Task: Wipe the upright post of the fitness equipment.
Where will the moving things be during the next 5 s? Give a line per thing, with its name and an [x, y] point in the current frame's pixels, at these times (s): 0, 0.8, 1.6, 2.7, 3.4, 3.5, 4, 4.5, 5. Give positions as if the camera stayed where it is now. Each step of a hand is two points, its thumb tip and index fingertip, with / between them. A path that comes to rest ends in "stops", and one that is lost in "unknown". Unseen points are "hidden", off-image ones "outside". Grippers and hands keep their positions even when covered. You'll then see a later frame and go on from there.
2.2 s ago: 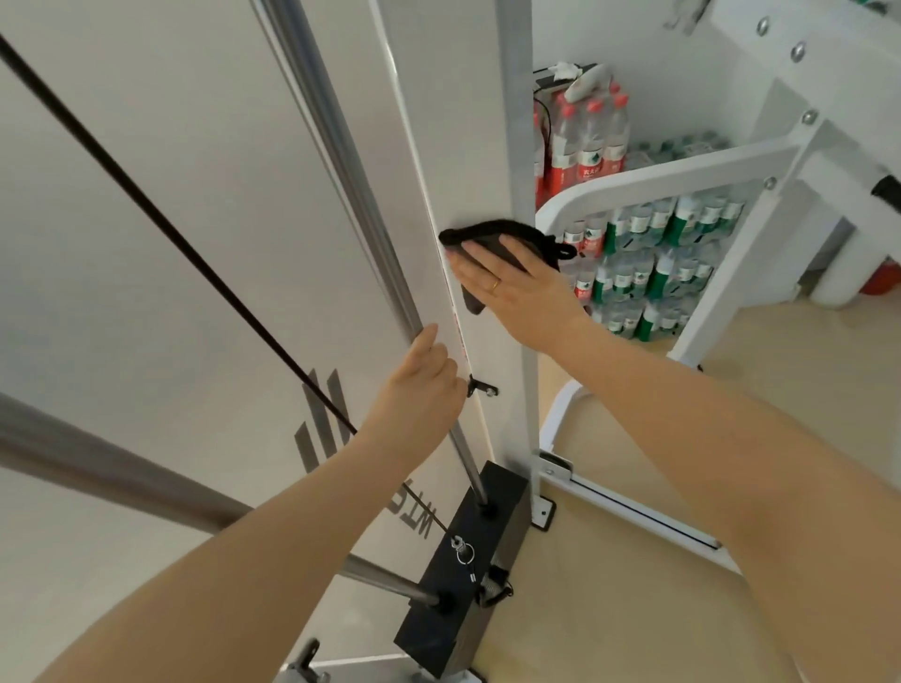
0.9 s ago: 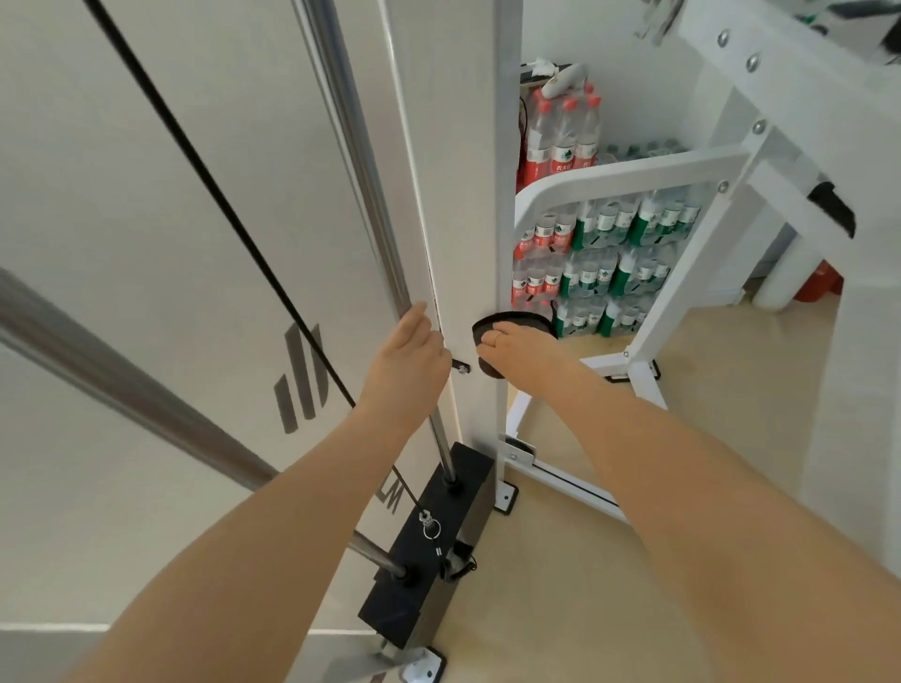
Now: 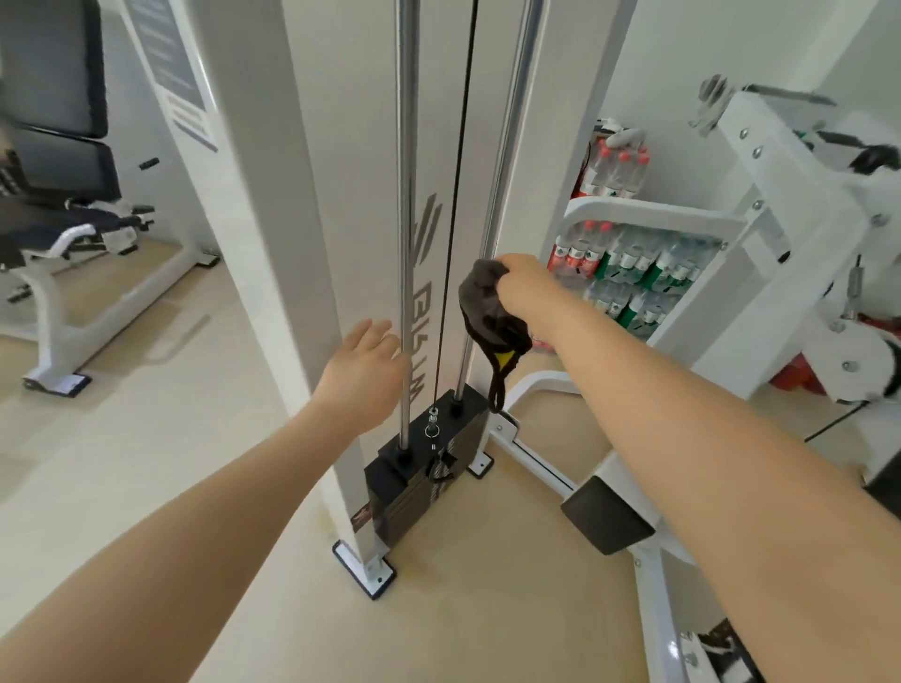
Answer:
dark gray cleaning cloth: [490, 313] [486, 459] [501, 359] [497, 349] [494, 366] [492, 378] [497, 364] [475, 417] [416, 509]
left hand: [376, 379]/[384, 363] [435, 464]/[445, 448] [461, 389]/[475, 370] [469, 377]/[476, 348] [460, 384]/[469, 365] [458, 388]/[469, 365] [456, 408]/[468, 382] [440, 452]/[449, 433] [375, 530]/[386, 511]
right hand: [500, 283]/[480, 264] [498, 455]/[494, 430] [507, 358]/[507, 347] [489, 369]/[481, 355] [483, 381]/[490, 360] [483, 391]/[486, 375] [505, 386]/[488, 367] [482, 425]/[476, 407] [419, 501]/[424, 501]

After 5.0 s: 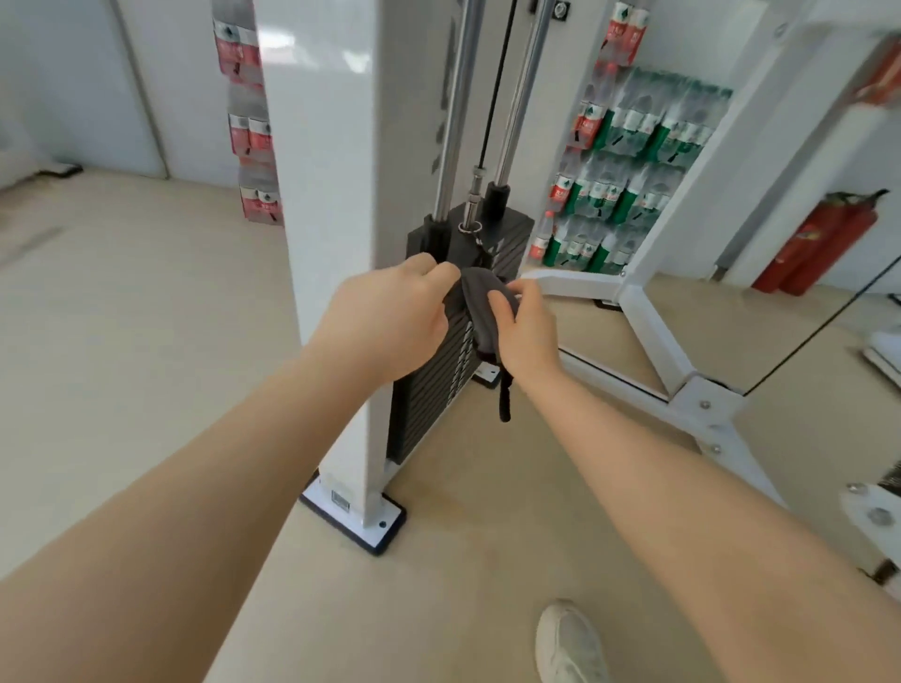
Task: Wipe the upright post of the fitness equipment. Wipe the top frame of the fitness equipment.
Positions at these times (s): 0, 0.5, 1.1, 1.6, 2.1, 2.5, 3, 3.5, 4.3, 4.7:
dark gray cleaning cloth: [484, 310] [381, 390] hidden hidden hidden hidden hidden outside outside hidden
left hand: [440, 287]/[453, 259] [275, 288]/[328, 250] unknown
right hand: [491, 288]/[497, 292] [317, 322]/[360, 265] unknown

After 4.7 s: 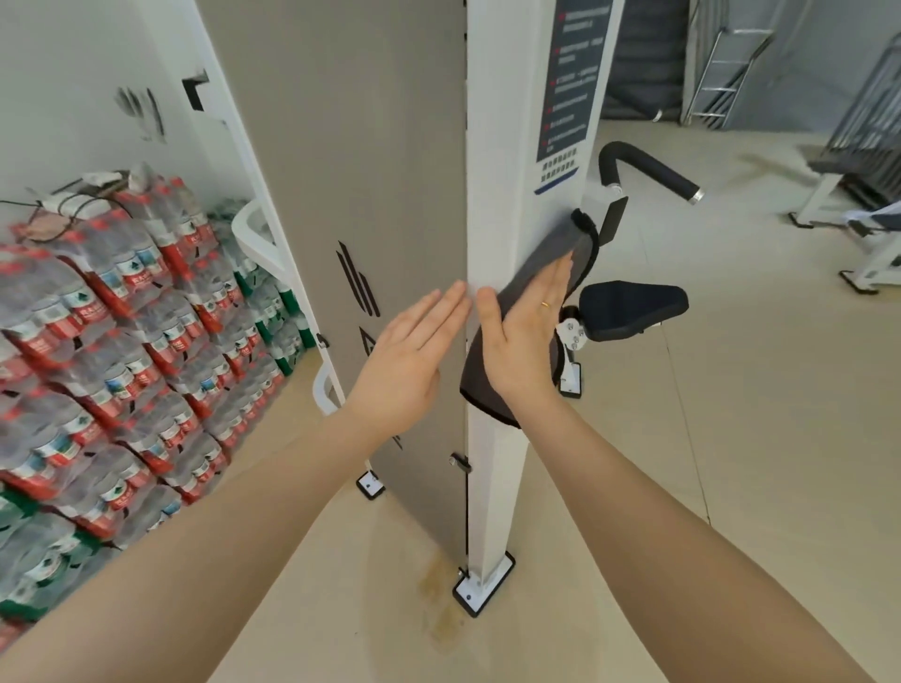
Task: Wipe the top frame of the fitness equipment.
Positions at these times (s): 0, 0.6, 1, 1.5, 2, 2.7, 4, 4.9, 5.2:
dark gray cleaning cloth: [528, 321] [530, 159] outside outside outside outside outside outside outside
left hand: [411, 360]/[459, 298] [400, 225]/[425, 96] [370, 27]/outside outside outside outside outside outside outside
right hand: [482, 282]/[558, 248] [477, 105]/outside outside outside outside unknown

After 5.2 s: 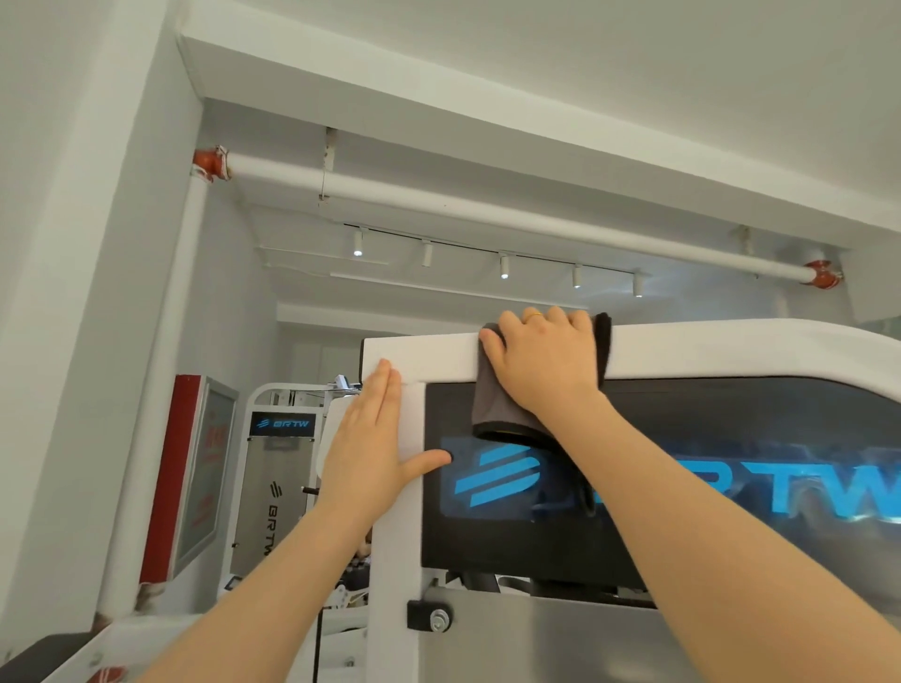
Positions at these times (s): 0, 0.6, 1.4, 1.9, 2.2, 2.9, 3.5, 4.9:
dark gray cleaning cloth: [535, 383] [692, 370] [618, 390] [533, 396] [474, 394] [776, 372] [600, 388] [399, 613]
left hand: [451, 447]/[392, 356] [600, 457]/[559, 344] [533, 489]/[468, 386] [466, 494]/[423, 398] [449, 475]/[425, 403] [651, 439]/[621, 364] [524, 463]/[499, 396] outside
right hand: [488, 323]/[512, 335] [642, 311]/[668, 331] [569, 349]/[581, 317] [486, 364]/[492, 313] [430, 364]/[437, 317] [739, 316]/[752, 327] [555, 352]/[554, 311] [323, 646]/[354, 606]

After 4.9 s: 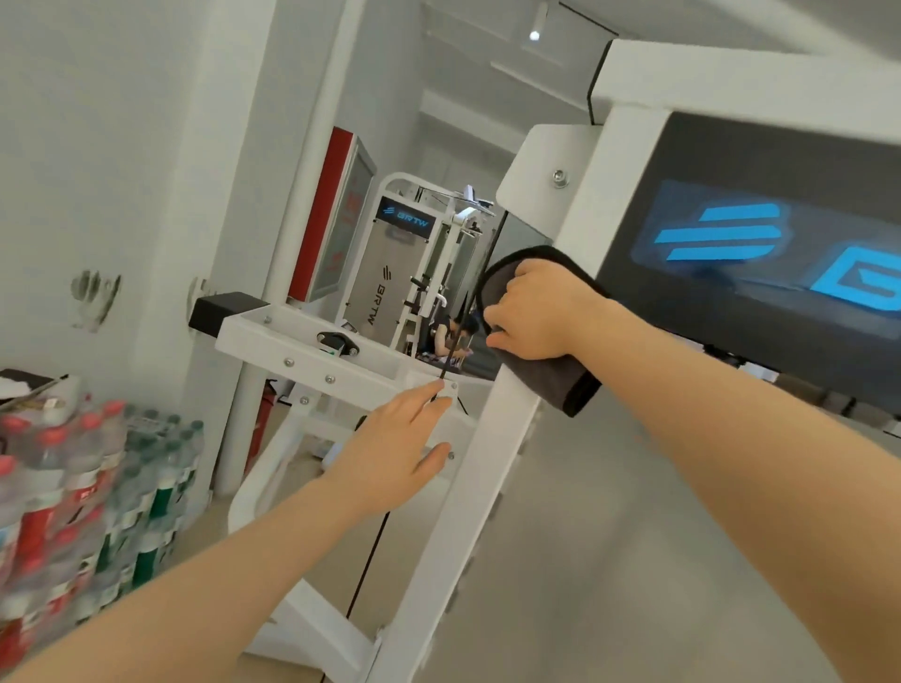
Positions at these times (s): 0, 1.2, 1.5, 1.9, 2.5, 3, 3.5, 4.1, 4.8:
dark gray cleaning cloth: [542, 335] [532, 253] [492, 355] [522, 319] [477, 408] [418, 548] [433, 517] [421, 535] [401, 567]
left hand: [448, 435]/[452, 386] [497, 397]/[496, 369] [497, 446]/[477, 443] [480, 468]/[462, 463] [438, 552]/[431, 542] [420, 629]/[407, 610] outside/[383, 620] outside/[362, 631] [311, 671]/[360, 632]
right hand: [476, 329]/[500, 319] [494, 269]/[514, 282] [461, 380]/[482, 383] [478, 352]/[486, 338] [445, 430]/[461, 424] [400, 585]/[399, 560] [411, 555]/[426, 548] [400, 568]/[418, 561] [394, 595]/[406, 588]

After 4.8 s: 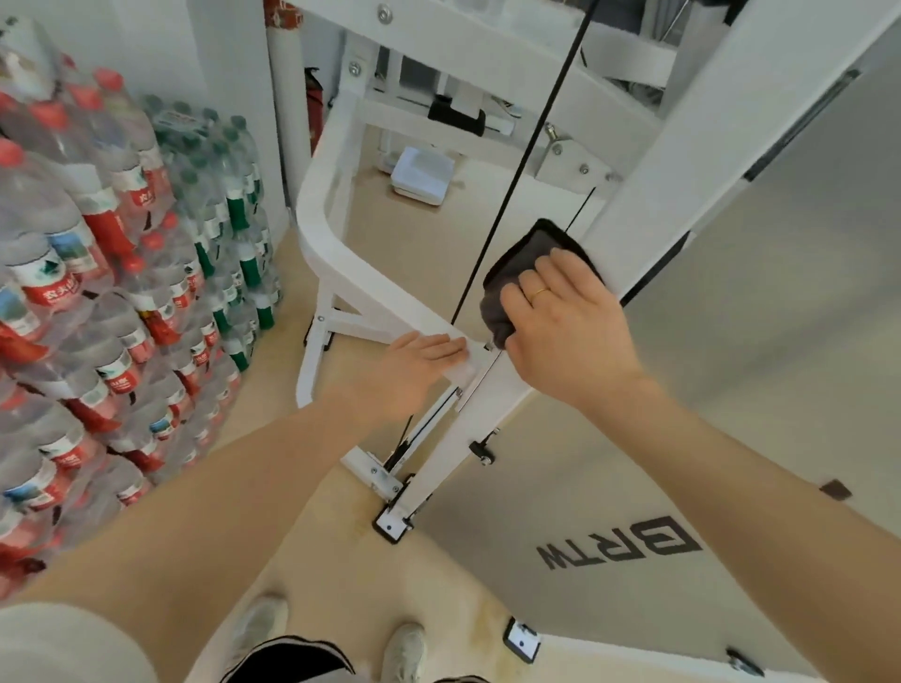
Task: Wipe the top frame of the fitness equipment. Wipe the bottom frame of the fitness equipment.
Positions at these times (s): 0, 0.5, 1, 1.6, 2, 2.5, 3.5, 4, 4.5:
dark gray cleaning cloth: [532, 276] [526, 294] [540, 272] [553, 254] [503, 319] [507, 337] [449, 419] [454, 417] [429, 452]
left hand: [423, 370]/[470, 339] [425, 361]/[472, 342] [481, 341]/[520, 335] [447, 345]/[495, 326] [426, 364]/[471, 337] [420, 369]/[468, 337] [373, 461]/[397, 420] [388, 477]/[402, 446] [418, 482]/[426, 475]
right hand: [526, 309]/[538, 301] [513, 324]/[532, 310] [514, 303]/[543, 301] [500, 277]/[551, 261] [493, 343]/[509, 327] [492, 367]/[493, 336] [447, 448]/[436, 420] [449, 450]/[451, 418] [400, 481]/[429, 466]

